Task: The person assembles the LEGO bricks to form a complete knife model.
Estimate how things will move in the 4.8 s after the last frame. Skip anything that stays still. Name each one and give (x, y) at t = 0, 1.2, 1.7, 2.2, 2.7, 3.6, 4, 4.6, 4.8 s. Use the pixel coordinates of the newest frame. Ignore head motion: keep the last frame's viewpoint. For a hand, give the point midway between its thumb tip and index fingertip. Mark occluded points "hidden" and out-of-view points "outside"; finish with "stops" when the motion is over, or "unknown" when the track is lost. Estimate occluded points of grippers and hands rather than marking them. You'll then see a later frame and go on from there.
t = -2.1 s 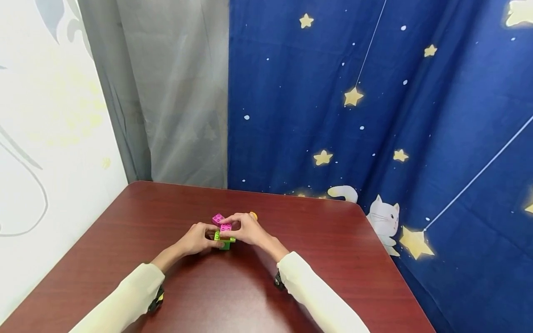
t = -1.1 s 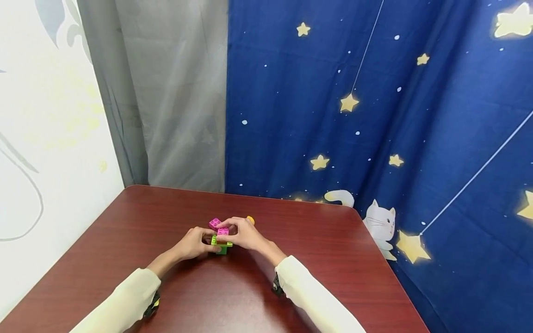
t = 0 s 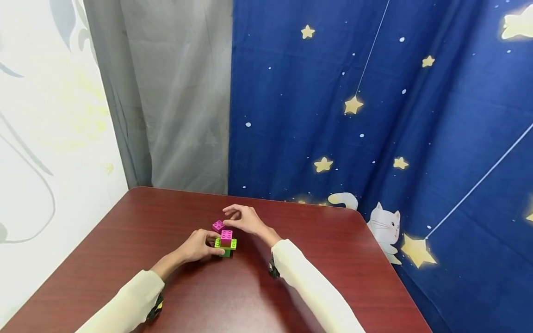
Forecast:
pink square LEGO brick: (218, 226) (217, 228) (220, 222) (225, 217) (225, 219) (228, 230) stops
right hand: (218, 217) (213, 226) (216, 221) (220, 217) (220, 220) (222, 230) stops

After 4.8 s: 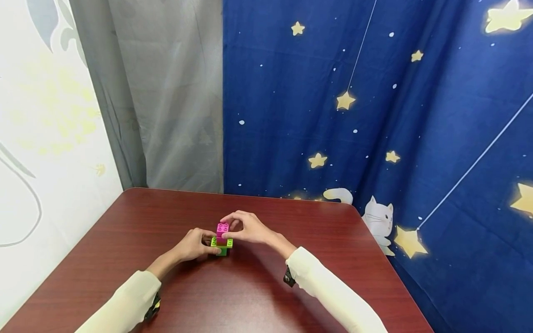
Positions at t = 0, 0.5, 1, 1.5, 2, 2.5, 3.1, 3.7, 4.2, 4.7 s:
right hand: (217, 231) (215, 230) (215, 231) (215, 231) (215, 230) (215, 231) (215, 231) (226, 220) (241, 213) (245, 219)

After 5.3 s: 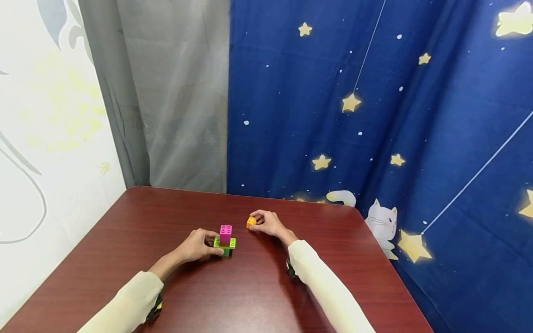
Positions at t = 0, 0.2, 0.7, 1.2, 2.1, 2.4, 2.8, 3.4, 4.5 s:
yellow-orange curved LEGO brick: (252, 222) (251, 222) (251, 221) (249, 221) (235, 219) (231, 219) (226, 221) stops
right hand: (245, 223) (245, 223) (245, 222) (243, 222) (229, 219) (224, 221) (219, 222) (216, 225) (221, 226)

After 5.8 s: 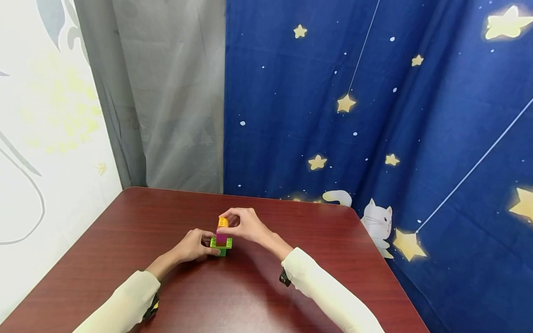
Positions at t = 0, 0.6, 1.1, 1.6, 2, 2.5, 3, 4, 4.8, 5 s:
green LEGO knife handle with lime crossguard: (222, 248) (222, 248) (221, 248) (221, 248) (221, 248) (222, 248) (222, 248) (222, 247) (240, 250) (244, 252)
pink square LEGO brick: (222, 240) (222, 240) (222, 240) (222, 240) (222, 240) (222, 240) (222, 240) (222, 240) (242, 237) (245, 240)
pink square LEGO brick: (222, 235) (222, 235) (222, 235) (222, 235) (222, 235) (222, 235) (222, 235) (222, 235) (244, 229) (247, 232)
yellow-orange curved LEGO brick: (223, 224) (223, 225) (222, 224) (223, 225) (222, 225) (222, 226) (222, 226) (223, 225) (245, 218) (247, 221)
left hand: (215, 248) (215, 248) (215, 248) (215, 248) (215, 249) (215, 249) (215, 249) (217, 247) (235, 234) (237, 235)
right hand: (213, 227) (214, 227) (214, 227) (216, 226) (216, 228) (215, 229) (213, 226) (218, 227) (241, 222) (244, 224)

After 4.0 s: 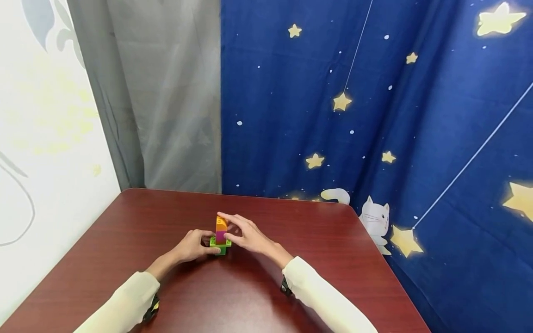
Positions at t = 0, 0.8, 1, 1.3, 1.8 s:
green LEGO knife handle with lime crossguard: (221, 246) (238, 248) (242, 251) stops
pink square LEGO brick: (221, 240) (240, 235) (243, 238) stops
pink square LEGO brick: (221, 234) (241, 227) (244, 230) stops
yellow-orange curved LEGO brick: (221, 224) (243, 217) (245, 220) stops
left hand: (215, 246) (233, 233) (236, 234) stops
right hand: (216, 226) (239, 221) (242, 223) (244, 223) (244, 228)

